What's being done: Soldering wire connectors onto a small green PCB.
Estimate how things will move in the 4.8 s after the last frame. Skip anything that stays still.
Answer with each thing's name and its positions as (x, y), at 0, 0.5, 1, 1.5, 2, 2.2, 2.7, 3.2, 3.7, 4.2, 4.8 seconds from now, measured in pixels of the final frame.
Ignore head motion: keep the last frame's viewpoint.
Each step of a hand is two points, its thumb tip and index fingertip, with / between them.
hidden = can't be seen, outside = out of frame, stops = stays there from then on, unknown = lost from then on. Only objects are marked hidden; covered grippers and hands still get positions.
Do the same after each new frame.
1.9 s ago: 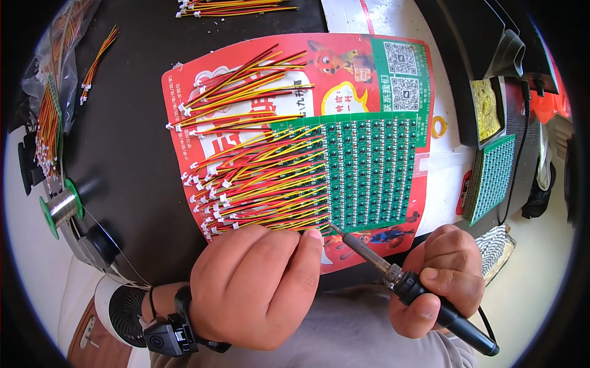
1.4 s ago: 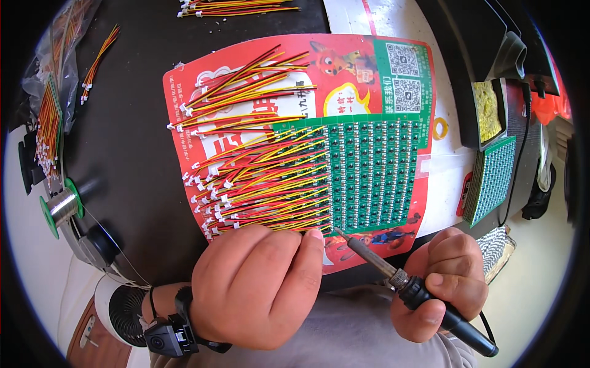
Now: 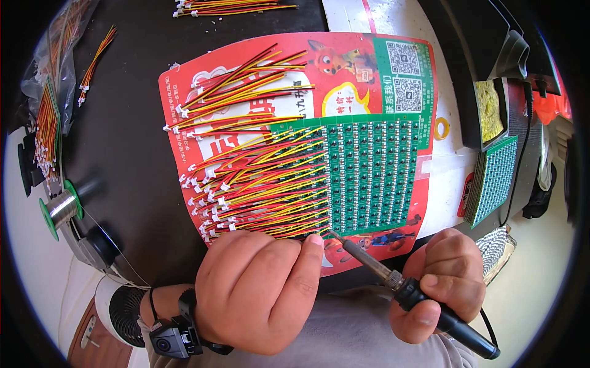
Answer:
soldering iron: (407, 292) (407, 293) (405, 292) (411, 293) (416, 294) (435, 293) (546, 122) (539, 121) (469, 203) (389, 186) (426, 172)
green PCB panel with soldered wires: (348, 177) (348, 177) (348, 177) (348, 177) (348, 177) (348, 177) (348, 177) (348, 177) (348, 177) (331, 191) (339, 190)
left hand: (291, 250)/(314, 239) (291, 248)/(312, 237) (290, 250)/(313, 237) (291, 250)/(312, 236) (294, 246)/(313, 234) (299, 250)/(311, 242) (305, 243)/(310, 238) (302, 244)/(309, 238) (297, 249)/(310, 237) (290, 243)/(277, 201) (190, 149)/(191, 135)

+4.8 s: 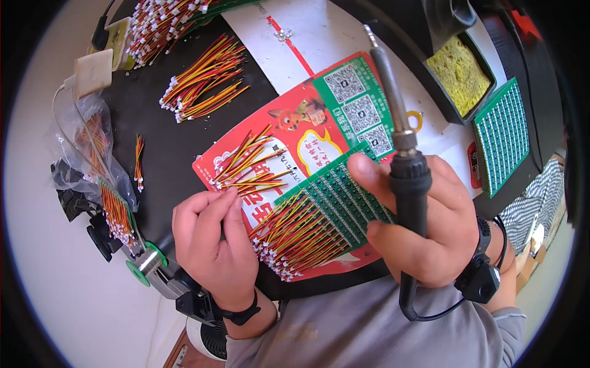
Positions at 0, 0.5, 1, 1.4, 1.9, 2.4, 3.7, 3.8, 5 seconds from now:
soldering iron: (408, 167) (391, 162) (395, 167) (406, 196) (462, 221) (448, 227) (405, 235) (404, 235) (416, 234)
green PCB panel with soldered wires: (339, 202) (336, 205) (334, 205) (330, 211) stops
red-yellow-black wire connector: (258, 190) (232, 191) (202, 192) (150, 284) (211, 223) (252, 225) (305, 199) stops
left hand: (234, 199)/(230, 191) (226, 197)/(222, 187) (201, 214)/(191, 208) (184, 259)/(183, 239) (248, 225)/(239, 205) (263, 223)/(258, 212) (313, 223)/(307, 201) stops
right hand: (379, 226)/(382, 229) (376, 234)/(379, 223) (378, 220)/(377, 223) (395, 300)/(391, 246) (443, 281)/(487, 195) (475, 291)/(466, 192) (379, 272)/(421, 225) (378, 272)/(420, 226) (376, 284)/(425, 221)

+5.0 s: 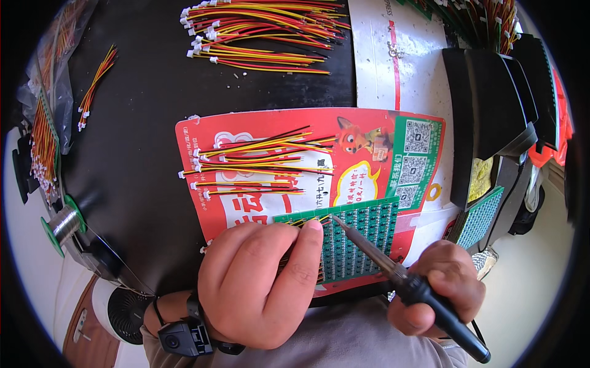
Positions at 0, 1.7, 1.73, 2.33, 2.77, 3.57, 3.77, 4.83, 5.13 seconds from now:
left hand: (295, 251)/(307, 225) (292, 244)/(310, 231) stops
right hand: (360, 321)/(421, 278) (411, 336)/(438, 284) (402, 337)/(437, 284) (379, 317)/(427, 280) (373, 316)/(423, 279) (372, 324)/(425, 279) (385, 335)/(436, 282) unknown

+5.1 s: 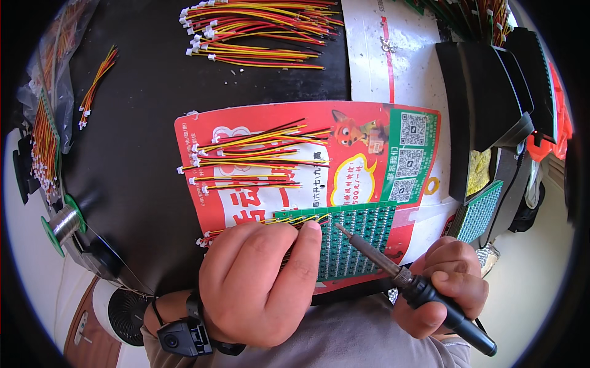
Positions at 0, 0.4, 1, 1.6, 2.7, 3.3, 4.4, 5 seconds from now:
soldering iron: (414, 287) (420, 286) (422, 282) (423, 284) (411, 286) (406, 283) (408, 286) (402, 284)
red-yellow-black wire connector: (241, 178) (241, 178) (241, 178) (191, 194) (320, 262) (306, 223) (305, 226) (302, 229)
right hand: (382, 331)/(432, 279) (402, 328)/(443, 276) (409, 303)/(443, 268) (406, 305)/(442, 272) (389, 307)/(431, 276) (377, 307)/(426, 276) (381, 313)/(428, 277) (373, 311)/(423, 274)

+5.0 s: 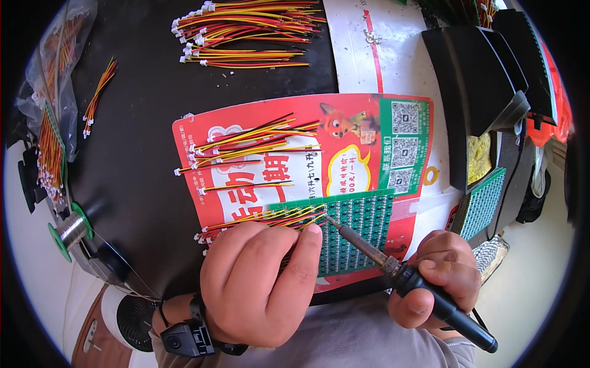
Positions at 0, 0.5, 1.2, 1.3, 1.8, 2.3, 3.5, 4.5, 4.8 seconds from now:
red-yellow-black wire connector: (302, 226) (302, 228) (303, 227) (303, 228) (304, 228) (301, 226) (300, 223) (291, 221) (290, 222)
left hand: (294, 251)/(306, 227) (295, 251)/(307, 227) (290, 244)/(309, 228) (291, 244)/(308, 229) (301, 251)/(308, 230) (298, 249)/(307, 226) (293, 241)/(304, 225) (289, 241)/(295, 218) (288, 240)/(293, 213)
right hand: (375, 306)/(426, 266) (374, 305)/(425, 268) (378, 307)/(427, 267) (375, 306)/(424, 267) (376, 313)/(427, 270) (379, 309)/(428, 267) (373, 314)/(425, 270) (371, 315)/(430, 267) (364, 315)/(422, 266)

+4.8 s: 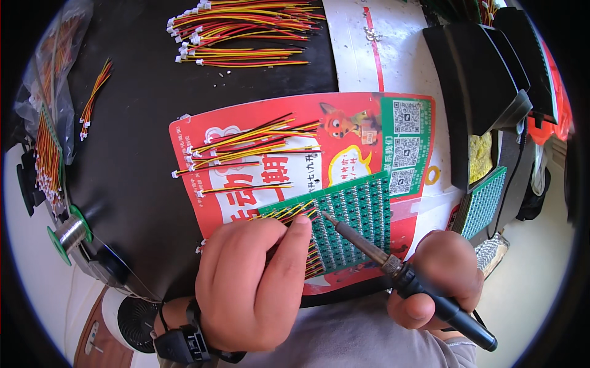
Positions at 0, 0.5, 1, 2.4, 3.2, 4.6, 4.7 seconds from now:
soldering iron: (404, 277) (401, 273) (400, 274) (439, 280) (437, 294) (438, 284) (440, 286)
red-yellow-black wire connector: (241, 158) (241, 158) (241, 158) (203, 163) (223, 238) (328, 259) (330, 254)
left hand: (288, 242)/(293, 214) (282, 247)/(311, 215) (284, 243)/(305, 217) (201, 207)/(198, 197) (209, 259)/(211, 240) (308, 269)/(311, 257) (311, 266)/(314, 254)
right hand: (365, 317)/(424, 266) (359, 309)/(420, 264) (362, 310)/(419, 265) (396, 324)/(465, 280) (406, 344)/(458, 288) (440, 323)/(451, 265) (448, 328)/(452, 266)

